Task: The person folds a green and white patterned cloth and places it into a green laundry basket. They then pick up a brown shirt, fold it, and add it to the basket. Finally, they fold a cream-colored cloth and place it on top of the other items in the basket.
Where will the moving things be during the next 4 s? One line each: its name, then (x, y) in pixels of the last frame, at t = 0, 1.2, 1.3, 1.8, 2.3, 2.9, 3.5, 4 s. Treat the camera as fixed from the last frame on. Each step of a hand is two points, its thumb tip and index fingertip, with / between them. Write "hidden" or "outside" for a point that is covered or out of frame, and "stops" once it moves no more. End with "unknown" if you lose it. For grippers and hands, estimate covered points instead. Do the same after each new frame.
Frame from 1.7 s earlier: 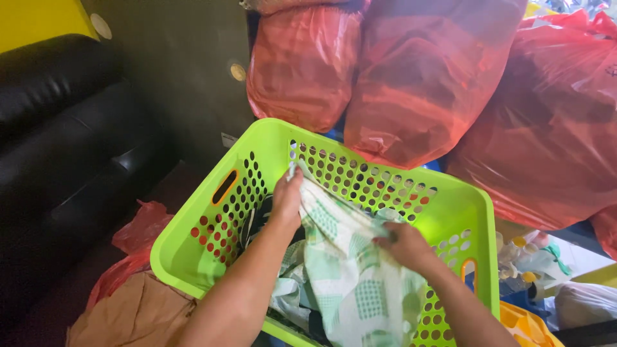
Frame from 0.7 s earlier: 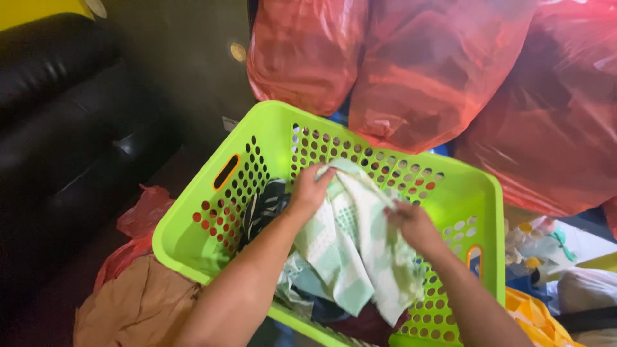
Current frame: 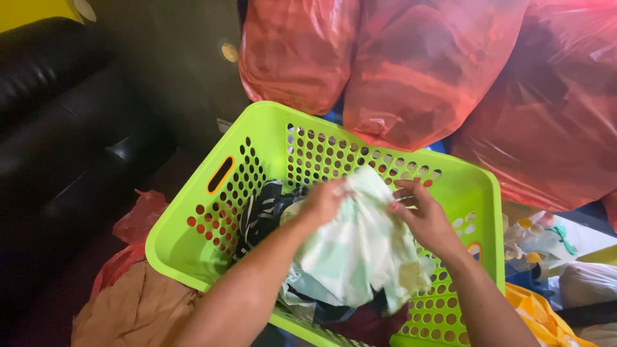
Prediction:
green and white patterned cloth: (359, 241) (346, 247) (345, 243) (355, 241) (345, 227) (350, 231) (331, 241) (371, 230)
left hand: (349, 198)/(348, 188) (356, 195)/(365, 193) (344, 188)/(352, 185) (391, 244)/(389, 184) (332, 170)/(333, 166) (359, 202)/(349, 194) (312, 204)/(313, 197) (378, 247)/(363, 160)
right hand: (390, 207)/(398, 186) (366, 242)/(383, 185) (403, 224)/(386, 177) (404, 203)/(400, 208) (413, 209)/(406, 206) (378, 230)/(391, 204) (361, 258)/(377, 181) (355, 254)/(369, 190)

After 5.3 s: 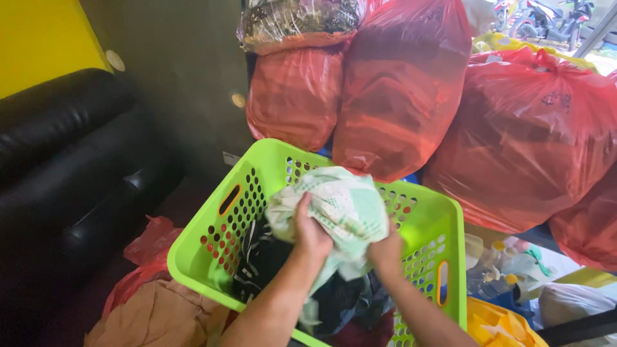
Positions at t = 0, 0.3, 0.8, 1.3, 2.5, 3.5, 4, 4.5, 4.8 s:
green and white patterned cloth: (333, 217) (401, 213) (349, 227) (248, 222) (235, 257) stops
brown shirt: (159, 316) (159, 316) (159, 316) (159, 316) (135, 325) (223, 271) (329, 260) (326, 266) (332, 281)
left hand: (301, 189)/(318, 186) (336, 275)/(319, 252) (343, 264)/(303, 209) (243, 260)/(208, 219) outside (217, 327)/(209, 297) (311, 276)/(317, 271) (344, 346)/(352, 318) (332, 321)/(328, 284)
right hand: (336, 262)/(381, 200) (388, 248)/(433, 191) (347, 272)/(386, 215) (276, 281)/(297, 221) (181, 319)/(162, 302) (352, 313)/(351, 294) (391, 317)/(397, 283) (376, 299)/(391, 257) (393, 295)/(389, 252)

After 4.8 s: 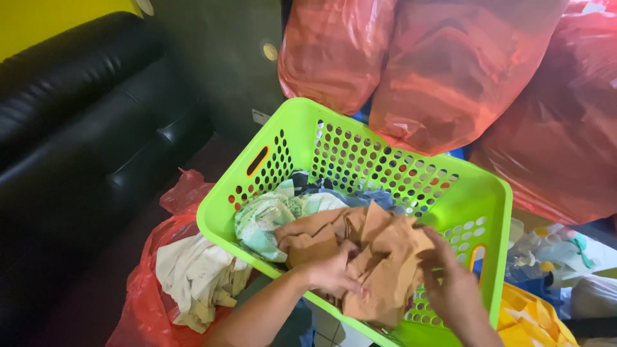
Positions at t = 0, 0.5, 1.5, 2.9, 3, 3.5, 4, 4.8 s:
brown shirt: (366, 255) (359, 263) (372, 246) (375, 260) (373, 258) (380, 264) (380, 263) (378, 258)
left hand: (359, 291)/(356, 253) (382, 200)/(382, 190) (354, 191)/(352, 193) (359, 195)/(351, 209) (361, 181)/(362, 193) (358, 207)/(359, 207) (357, 205)/(357, 211) (353, 222)/(352, 202)
right hand: (427, 273)/(428, 229) (403, 240)/(401, 212) (419, 200)/(424, 200) (411, 223)/(409, 204) (422, 235)/(407, 213) (442, 210)/(440, 213) (450, 202)/(443, 209) (449, 210)/(446, 193)

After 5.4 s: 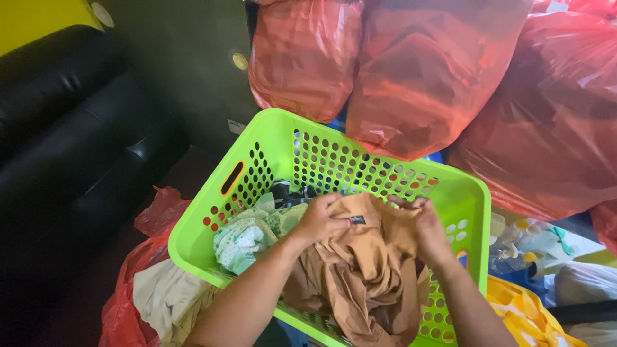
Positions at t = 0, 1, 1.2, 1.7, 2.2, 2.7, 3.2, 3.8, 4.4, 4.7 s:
brown shirt: (362, 268) (364, 263) (363, 269) (362, 268) (366, 266) (356, 257) (351, 249) (359, 243) (352, 235) (352, 250)
left hand: (354, 224)/(353, 208) (334, 196)/(331, 194) (337, 198)/(337, 199) (338, 201)/(341, 199) (371, 252)/(368, 212) (320, 191)/(332, 196) (311, 171)/(350, 182) (311, 197)/(346, 199) (314, 199)/(307, 182) (357, 231)/(355, 207)
right hand: (411, 219)/(412, 207) (410, 216)/(421, 206) (395, 233)/(405, 203) (402, 231)/(404, 219) (354, 232)/(358, 189) (355, 252)/(359, 229) (388, 208)/(383, 215) (417, 191)/(411, 201) (414, 214)/(412, 209) (391, 214)/(385, 219)

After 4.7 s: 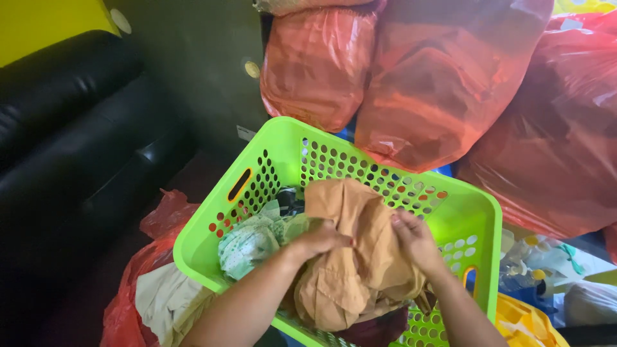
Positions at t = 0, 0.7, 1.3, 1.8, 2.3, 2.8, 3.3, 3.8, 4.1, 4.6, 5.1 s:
brown shirt: (355, 255) (353, 244) (357, 239) (358, 236) (346, 252) (351, 246) stops
left hand: (361, 237)/(359, 212) (325, 194)/(314, 182) (313, 191)/(314, 191) (314, 192)/(307, 169) (350, 223)/(348, 208) (341, 221)/(338, 203) (335, 223)/(335, 207) (334, 244)/(338, 223) (331, 212)/(332, 200) (309, 186)/(317, 169) (336, 210)/(342, 198)
right hand: (396, 221)/(389, 225) (420, 209)/(413, 200) (448, 191)/(427, 184) (441, 204)/(452, 188) (357, 246)/(359, 203) (411, 219)/(402, 214) (399, 217)/(399, 208) (365, 245)/(387, 185) (421, 209)/(408, 196) (400, 208)/(422, 175) (403, 211)/(399, 204)

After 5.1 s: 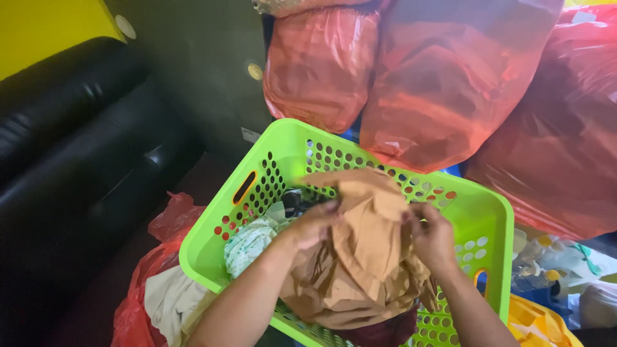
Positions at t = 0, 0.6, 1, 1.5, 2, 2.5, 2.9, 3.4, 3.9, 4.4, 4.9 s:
left hand: (341, 216)/(346, 204) (316, 188)/(322, 190) (329, 203)/(325, 193) (325, 208)/(328, 195) (343, 233)/(342, 214) (312, 191)/(312, 177) (346, 228)/(346, 213) (302, 187)/(316, 191) (327, 211)/(328, 198) (342, 258)/(350, 247) (324, 198)/(330, 198)
right hand: (408, 217)/(405, 210) (385, 254)/(392, 231) (431, 219)/(425, 215) (355, 250)/(373, 215) (365, 233)/(383, 207) (430, 211)/(427, 205) (420, 214)/(442, 187) (437, 212)/(433, 210) (418, 211)/(423, 205) (393, 230)/(414, 217) (427, 232)/(425, 217)

